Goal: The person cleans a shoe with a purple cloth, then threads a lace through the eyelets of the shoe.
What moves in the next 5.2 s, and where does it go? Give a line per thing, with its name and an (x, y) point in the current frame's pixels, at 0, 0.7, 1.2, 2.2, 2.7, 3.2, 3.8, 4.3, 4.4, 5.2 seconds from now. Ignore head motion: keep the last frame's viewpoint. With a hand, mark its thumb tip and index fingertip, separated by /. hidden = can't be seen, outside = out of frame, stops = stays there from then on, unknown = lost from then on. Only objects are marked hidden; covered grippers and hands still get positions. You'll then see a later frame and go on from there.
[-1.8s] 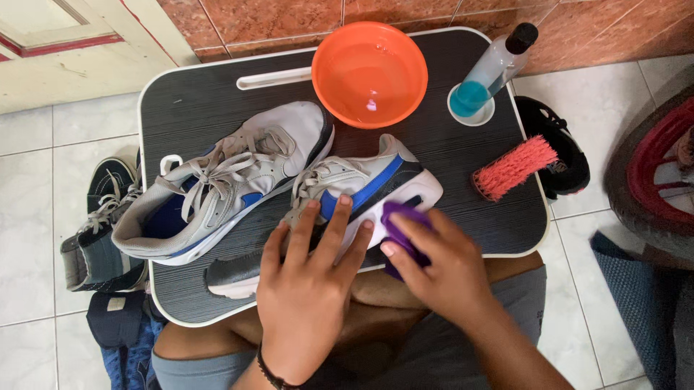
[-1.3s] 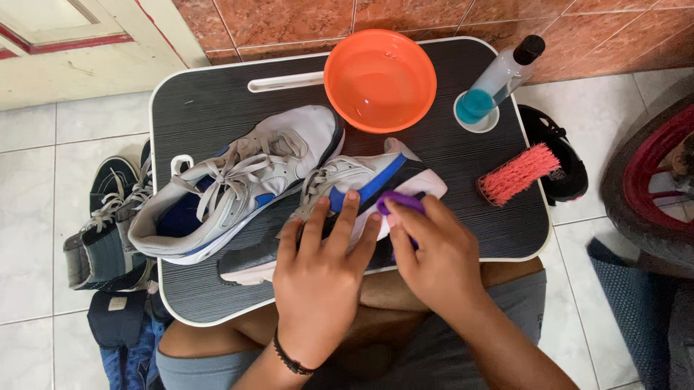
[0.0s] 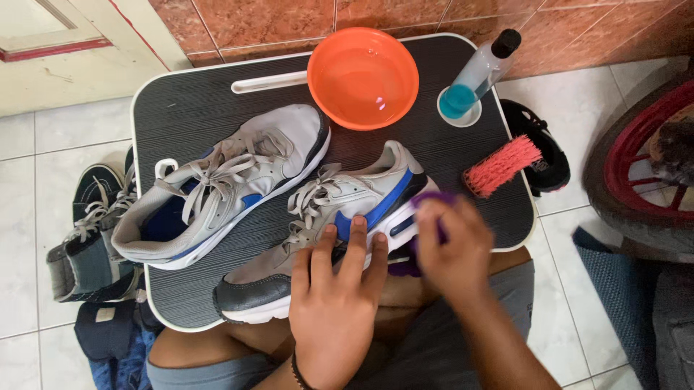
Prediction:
gray and blue sneaker: (334, 227) (339, 224) (337, 222) (369, 205) (384, 200) (387, 194) (404, 189) (392, 192) (394, 193) (408, 196)
purple cloth: (427, 225) (441, 232) (445, 216) (435, 227) (440, 222) (438, 229) (430, 236) (421, 246) stops
left hand: (376, 262)/(380, 239) (375, 257)/(382, 237) (381, 296)/(379, 249) (321, 284)/(281, 209) (346, 290)/(298, 205) (332, 258)/(305, 201) (325, 256)/(316, 215) (305, 254)/(314, 228) (308, 257)/(312, 224) (358, 249)/(324, 199)
right hand: (424, 213)/(420, 211) (454, 192)/(450, 187) (420, 204)/(441, 184) (419, 216)/(442, 190) (418, 219)/(453, 189) (434, 221)/(454, 193) (434, 221)/(447, 206) (422, 227)/(431, 211) (422, 228)/(428, 214) (422, 245)/(423, 232)

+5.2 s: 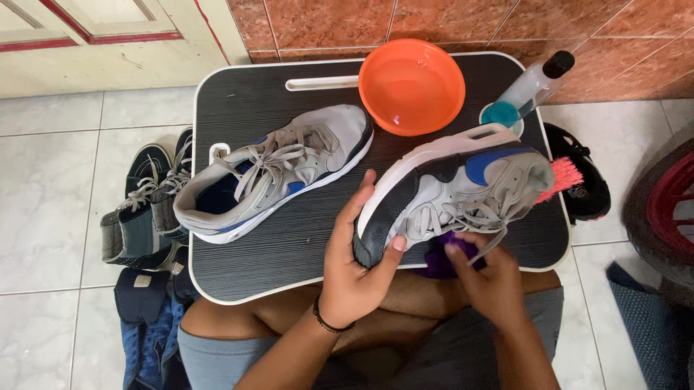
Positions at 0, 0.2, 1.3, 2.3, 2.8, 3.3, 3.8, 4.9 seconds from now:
gray and blue sneaker: (452, 193) (438, 210) (427, 241) (445, 238) (432, 231) (437, 227) (434, 226) (391, 190)
purple cloth: (447, 256) (432, 281) (424, 295) (469, 272) (452, 265) (438, 272) (439, 272) (465, 295)
left hand: (398, 238)/(371, 188) (386, 249)/(353, 199) (392, 286)/(393, 242) (397, 292)/(416, 250) (388, 278)/(405, 242) (388, 277)/(406, 241) (392, 266)/(391, 227) (321, 212)/(298, 177)
right hand: (451, 251)/(452, 240) (452, 288)/(446, 275) (430, 290)/(433, 265) (451, 281)/(456, 250) (442, 262)/(439, 239) (419, 276)/(418, 250) (434, 252)/(435, 224) (455, 306)/(450, 278)

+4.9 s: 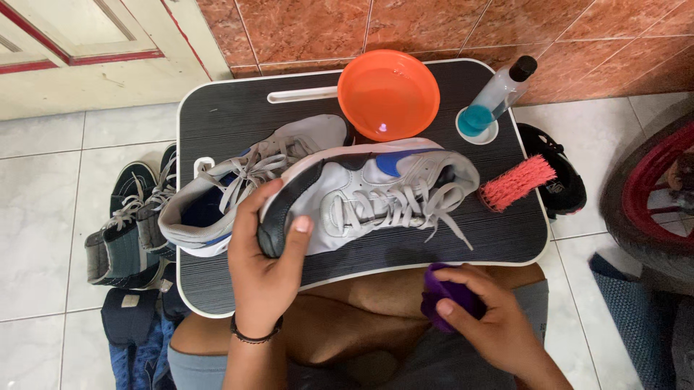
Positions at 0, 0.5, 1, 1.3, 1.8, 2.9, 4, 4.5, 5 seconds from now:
gray and blue sneaker: (369, 195) (385, 204) (395, 203) (396, 205) (395, 206) (406, 212) (394, 216) stops
purple cloth: (447, 292) (429, 289) (432, 278) (393, 252) (443, 270) (384, 304) stops
left hand: (301, 220)/(278, 187) (341, 245)/(307, 212) (388, 259)/(356, 196) (378, 268)/(357, 194) (389, 276)/(358, 191) (404, 246)/(370, 187) (335, 222)/(329, 222) (349, 238)/(341, 241) (407, 196)/(411, 191)
right hand: (440, 304)/(434, 278) (416, 294)/(409, 268) (426, 268)/(424, 240) (389, 268)/(377, 239) (450, 257)/(459, 226) (454, 219)/(465, 192) (618, 115)/(598, 102) (438, 212)/(476, 148) (417, 204)/(428, 197)

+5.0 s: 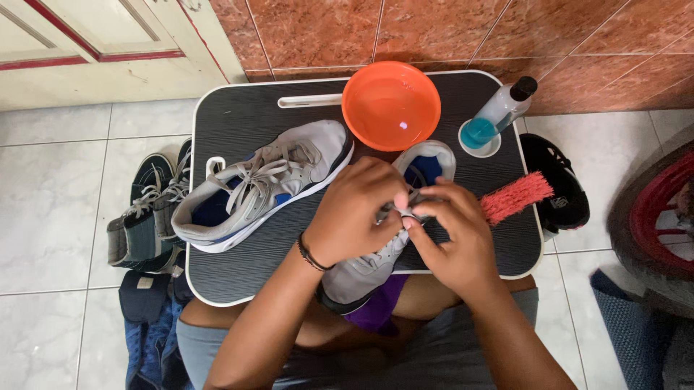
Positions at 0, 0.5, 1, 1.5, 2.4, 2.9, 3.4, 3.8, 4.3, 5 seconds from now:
gray and blue sneaker: (388, 238) (388, 238) (388, 238) (379, 227) (388, 224) (396, 226) (381, 225) (393, 227) (379, 225) (383, 225)
gray shoelace: (403, 217) (387, 221) (379, 218) (389, 222) (397, 222) (402, 225) (379, 215) (398, 228) (369, 211) (385, 216)
left hand: (396, 212)/(399, 208) (272, 161)/(258, 142) (308, 208)/(250, 173) (338, 230)/(345, 205) (377, 209)/(387, 180) (391, 215)/(394, 216) (302, 169)/(307, 162) (390, 214)/(395, 210) (256, 170)/(261, 167) (373, 211)/(372, 211)
right hand: (406, 219)/(416, 213) (469, 283)/(478, 277) (441, 228)/(456, 216) (432, 208)/(414, 203) (424, 236)/(420, 218) (415, 246)/(418, 220) (419, 241)/(422, 222) (419, 237)/(417, 224) (417, 247)/(424, 225) (391, 210)/(405, 213)

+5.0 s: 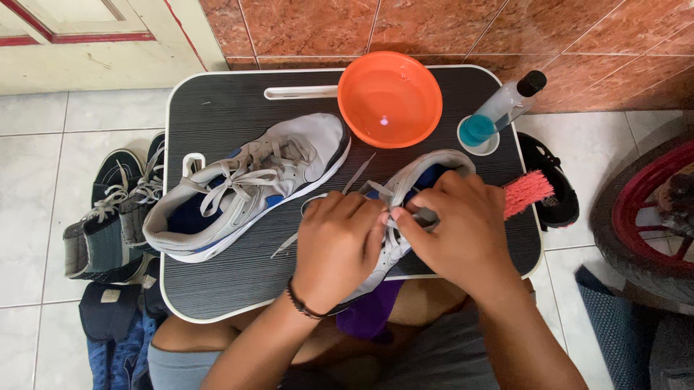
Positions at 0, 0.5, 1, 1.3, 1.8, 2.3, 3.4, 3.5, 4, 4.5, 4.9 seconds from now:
gray and blue sneaker: (390, 230) (399, 223) (396, 223) (397, 224) (403, 224) (397, 224) (396, 230) (410, 245) (409, 257) (393, 262) (391, 261)
gray shoelace: (389, 219) (396, 223) (396, 222) (395, 224) (415, 232) (396, 228) (402, 213) (410, 221) (414, 237) (393, 235) (406, 241)
left hand: (381, 215)/(379, 215) (409, 274)/(388, 199) (393, 256)/(390, 201) (401, 256)/(390, 200) (402, 252)/(387, 200) (389, 249)/(388, 203) (438, 257)/(391, 248) (464, 282)/(406, 253) (397, 285)/(386, 273) (370, 280)/(369, 271) (365, 276)/(364, 265)
right hand: (398, 213)/(412, 216) (424, 225)/(420, 229) (407, 214)/(428, 205) (406, 221)/(414, 217) (448, 214)/(469, 223) (402, 249)/(421, 261) (424, 219)/(418, 207) (439, 228)/(429, 217) (436, 268)/(443, 257) (398, 254)/(405, 255) (448, 245)/(440, 209)

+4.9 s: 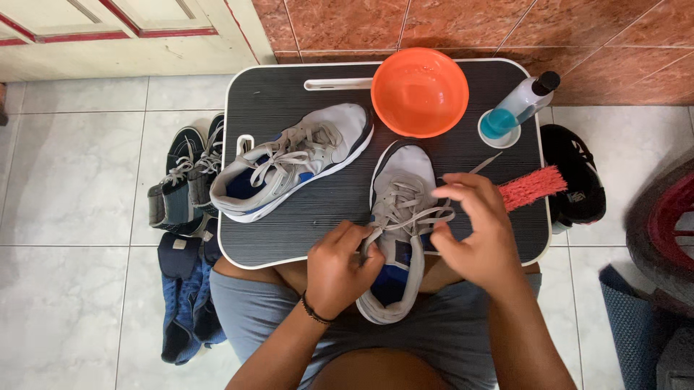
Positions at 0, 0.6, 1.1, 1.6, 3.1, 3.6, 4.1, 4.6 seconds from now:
gray shoelace: (406, 217) (410, 209) (389, 215) (417, 211) (397, 208) (392, 209) (396, 208) (384, 200)
left hand: (371, 242)/(371, 234) (368, 244)/(368, 234) (371, 240)/(367, 235) (388, 234)/(392, 215) (373, 208)/(379, 193) (329, 188)/(339, 193) (389, 250)/(367, 203) (381, 230)/(376, 217)
right hand: (442, 223)/(436, 193) (504, 170)/(512, 163) (397, 221)/(402, 226) (479, 212)/(518, 173) (409, 246)/(428, 268) (415, 244)/(433, 269) (407, 243)/(426, 240) (390, 219)/(399, 213)

